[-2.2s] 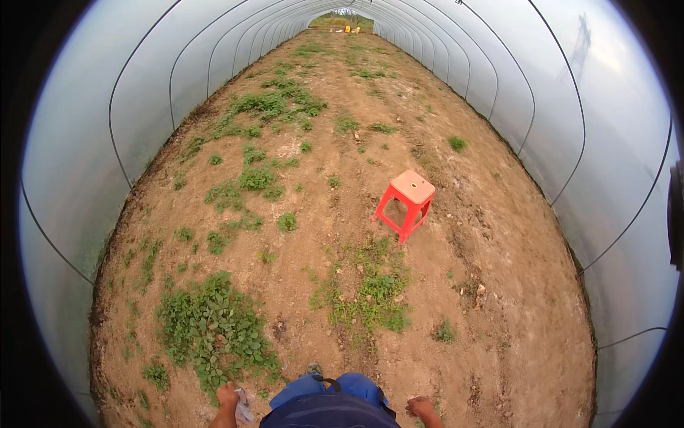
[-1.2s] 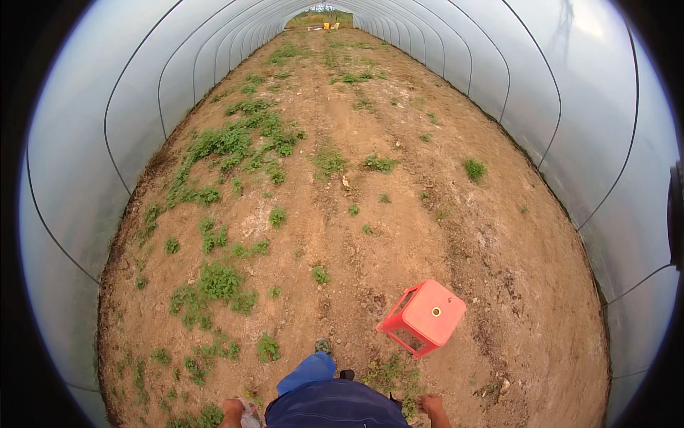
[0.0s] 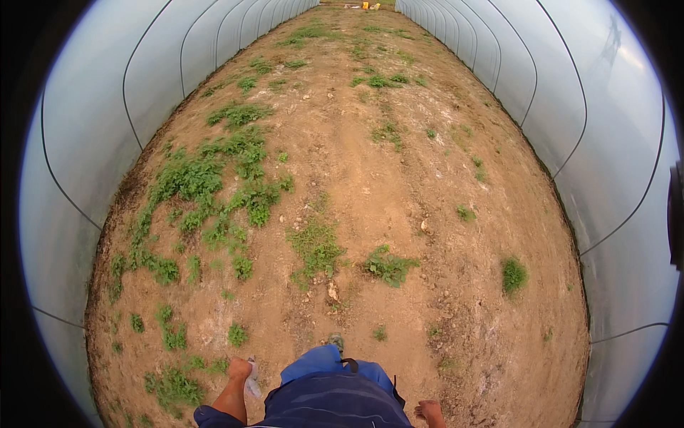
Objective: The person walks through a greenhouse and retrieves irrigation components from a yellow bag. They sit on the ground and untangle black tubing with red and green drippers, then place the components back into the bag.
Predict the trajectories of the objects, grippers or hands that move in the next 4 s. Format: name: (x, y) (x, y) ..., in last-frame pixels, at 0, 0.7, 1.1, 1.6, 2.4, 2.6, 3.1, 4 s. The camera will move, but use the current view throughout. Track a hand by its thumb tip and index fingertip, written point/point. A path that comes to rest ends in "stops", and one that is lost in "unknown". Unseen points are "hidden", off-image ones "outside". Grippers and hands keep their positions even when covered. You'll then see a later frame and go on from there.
clear plastic bag of drippers: (252, 383) (358, 101) (359, 74) (354, 54) (342, 37) (341, 33) (343, 26) (348, 17)
red-tipped black dripper nozzle: hidden (343, 89) (348, 57) (343, 45) (335, 33) (335, 28) (337, 21) (345, 17)
left hand: (248, 363)/(246, 364) (350, 88)/(352, 89) (352, 57)/(356, 57) (346, 44)/(346, 46) (338, 32)/(337, 33) (337, 27)/(337, 29) (339, 21)/(339, 22) (346, 16)/(346, 18)
right hand: (422, 401)/(420, 403) (416, 156)/(415, 160) (360, 90)/(362, 81) (359, 61)/(358, 60) (346, 41)/(346, 40) (344, 36)/(344, 37) (346, 30)/(347, 31) (362, 30)/(362, 31)

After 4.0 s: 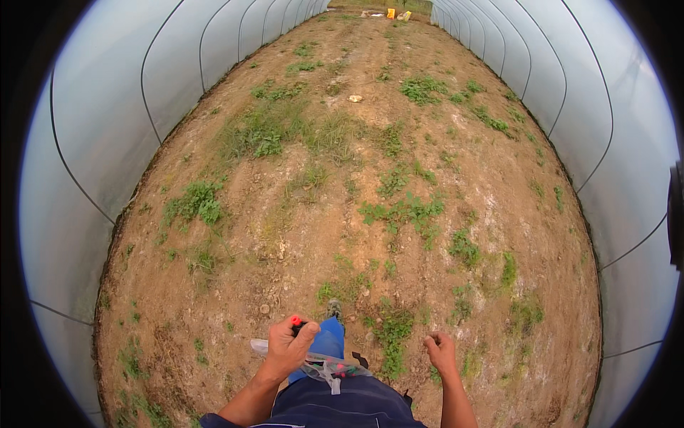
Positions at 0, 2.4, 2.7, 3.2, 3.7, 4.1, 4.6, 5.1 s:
clear plastic bag of drippers: (329, 368) (362, 25) (364, 21) (363, 17) (369, 15) (370, 14) stops
red-tipped black dripper nozzle: (297, 324) (362, 25) (363, 21) (362, 17) (368, 15) stops
left hand: (311, 324)/(311, 331) (363, 24)/(363, 26) (364, 20)/(364, 22) (363, 17)/(363, 17) (368, 14)/(369, 16) (369, 13)/(369, 14) stops
right hand: (421, 340)/(420, 340) (388, 70)/(388, 71) (389, 55)/(389, 56) (385, 42)/(385, 44) (385, 42)/(385, 42) (387, 27)/(387, 29) (385, 35)/(385, 35) (389, 23)/(390, 24)

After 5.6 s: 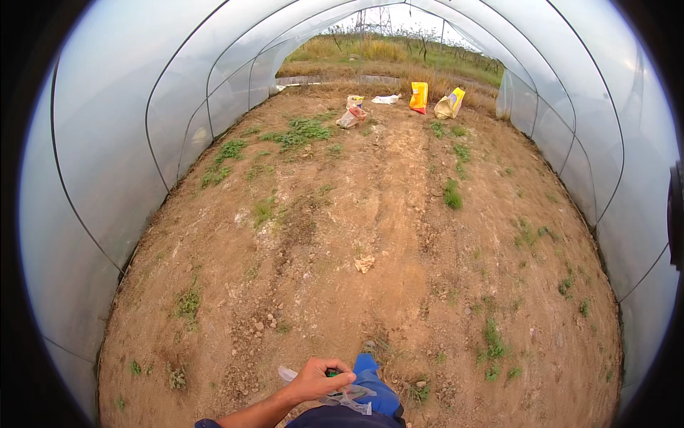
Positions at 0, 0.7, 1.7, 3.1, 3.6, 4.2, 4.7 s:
clear plastic bag of drippers: (342, 396) (358, 165) (375, 102) (365, 129) (359, 120) stops
red-tipped black dripper nozzle: (333, 372) (353, 160) (371, 101) (363, 129) (356, 119) (361, 118) (375, 107)
pink and red woven sack: (351, 118) (351, 118) (351, 118) (358, 123) (356, 115) (363, 116) (366, 113)
left hand: (354, 375)/(353, 377) (357, 158)/(354, 162) (373, 99)/(373, 100) (362, 126)/(359, 131) (354, 118)/(355, 119) (361, 117)/(361, 119) (362, 116)/(362, 118)
right hand: outside (434, 257)/(435, 261) (420, 146)/(420, 148) (362, 121)/(361, 120) (358, 109)/(359, 110) (367, 110)/(368, 111) (374, 110)/(374, 111)

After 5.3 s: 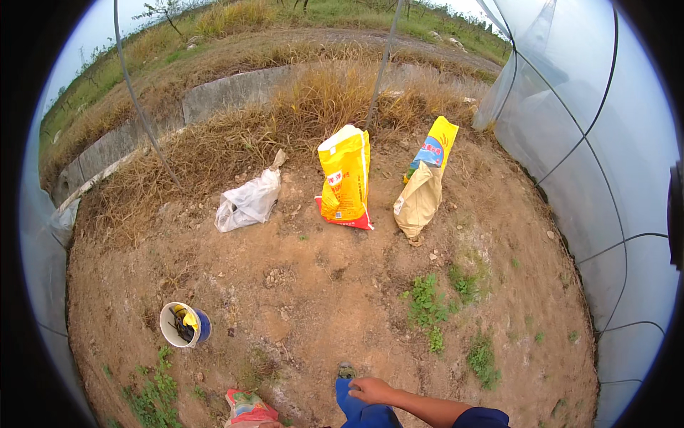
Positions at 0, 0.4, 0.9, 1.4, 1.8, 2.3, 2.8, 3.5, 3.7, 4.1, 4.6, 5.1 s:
clear plastic bag of drippers: (278, 404) (317, 321) (314, 189) (309, 153) (298, 151) (288, 148) (295, 185) (314, 259) (317, 261) (322, 255) (333, 250) (334, 258)
red-tipped black dripper nozzle: (279, 378) (301, 321) (312, 194) (313, 180) (315, 167) (316, 152) (321, 178) (336, 220) (339, 230) (348, 253) (356, 250) (357, 256)
yellow sack with red bottom: (345, 179) (345, 179) (354, 169) (349, 175) (351, 173) (345, 164) (338, 174) (349, 214) (352, 209) (348, 221) (355, 221) (351, 227)
left hand: (291, 427)/outside (307, 307)/(306, 310) (318, 191)/(317, 195) (339, 155)/(323, 163) (322, 151)/(317, 158) (316, 145)/(314, 154) (317, 169)/(318, 180) (336, 233)/(337, 245) (339, 231)/(342, 242) (341, 243)/(344, 250) (348, 242)/(352, 247) (348, 249)/(354, 254)
right hand: (353, 393)/(353, 385) (402, 286)/(404, 281) (362, 154)/(359, 143) (364, 162)/(364, 162) (372, 161)/(372, 159) (385, 149)/(385, 148) (387, 155)/(386, 154) (347, 214)/(342, 214) (343, 236)/(331, 232) (350, 244)/(341, 234) (345, 243)/(337, 235) (344, 251)/(337, 238)

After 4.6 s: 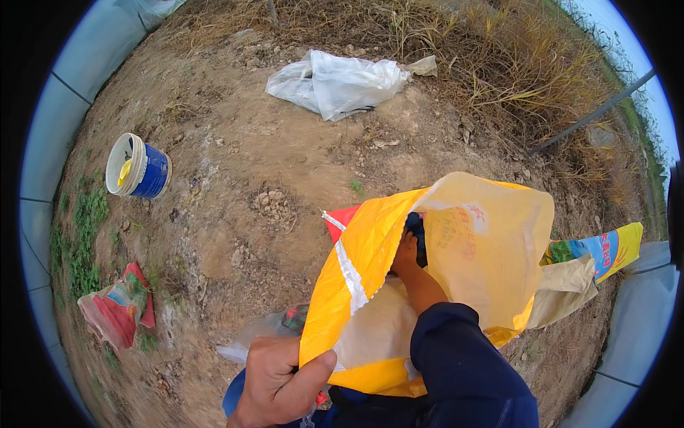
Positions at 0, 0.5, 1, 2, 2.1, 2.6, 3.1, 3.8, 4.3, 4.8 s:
clear plastic bag of drippers: (273, 330) (265, 339) (250, 348) (216, 345) (216, 335) (264, 323) (191, 378) (213, 418) outside outside
red-tipped black dripper nozzle: (321, 400) (316, 399) (302, 395) hidden hidden (264, 280) (176, 378) (190, 421) outside outside
yellow sack with red bottom: (425, 276) (405, 280) (396, 293) (405, 295) (406, 284) (404, 270) stops
bundle of black tubes with gray weights: hidden hidden hidden hidden hidden hidden (225, 407) (269, 371) stops
left hand: (330, 355)/(331, 368) (320, 359)/(324, 375) (301, 356)/(309, 364) (286, 301)/(294, 316) (284, 289)/(292, 303) (246, 241)/(258, 266) (159, 376)/(174, 375) (178, 420)/(185, 417) outside outside
right hand: (392, 247)/(393, 227) (383, 254)/(390, 230) (380, 256)/(388, 237) (516, 344)/(480, 309) (549, 374)/(500, 330) outside (260, 387)/(254, 364) (323, 353)/(317, 342) (317, 352)/(316, 349) (323, 361)/(323, 357)

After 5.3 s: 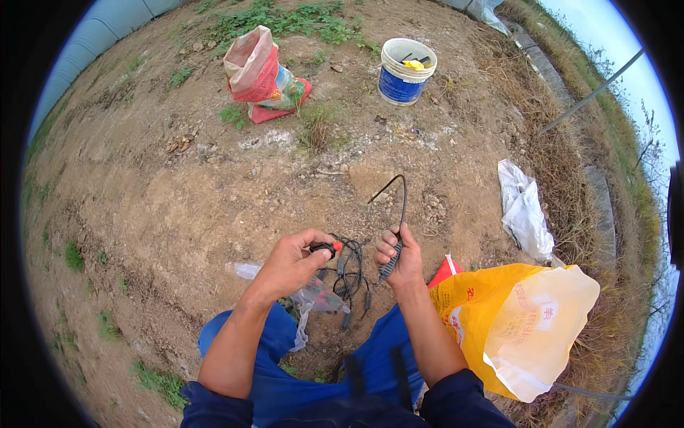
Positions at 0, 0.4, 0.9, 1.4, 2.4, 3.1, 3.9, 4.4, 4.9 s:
clear plastic bag of drippers: (312, 296) (366, 303) (372, 301) (369, 302) (350, 302) (296, 272) (265, 268) (277, 265) (317, 262)
red-tipped black dripper nozzle: (327, 248) (387, 258) (382, 254) (372, 256) (342, 266) (325, 252) hidden hidden hidden
black tube with ribbed gray weight: (392, 255) (427, 239) (428, 236) (415, 238) (399, 245) (354, 221) hidden hidden hidden
left hand: (328, 254)/(333, 247) (387, 266)/(389, 257) (386, 257)/(388, 247) (364, 230)/(370, 250) (331, 236)/(340, 262) (280, 217)/(282, 221) (246, 225)/(244, 227) (260, 218)/(259, 219) (301, 228)/(301, 219)
right hand: (406, 224)/(396, 231) (462, 205)/(446, 214) (471, 208)/(449, 214) (468, 208)/(436, 216) (423, 225)/(393, 235) (369, 193)/(357, 204) (346, 303)/(356, 300) (345, 302)/(346, 307) (346, 282)/(336, 285)

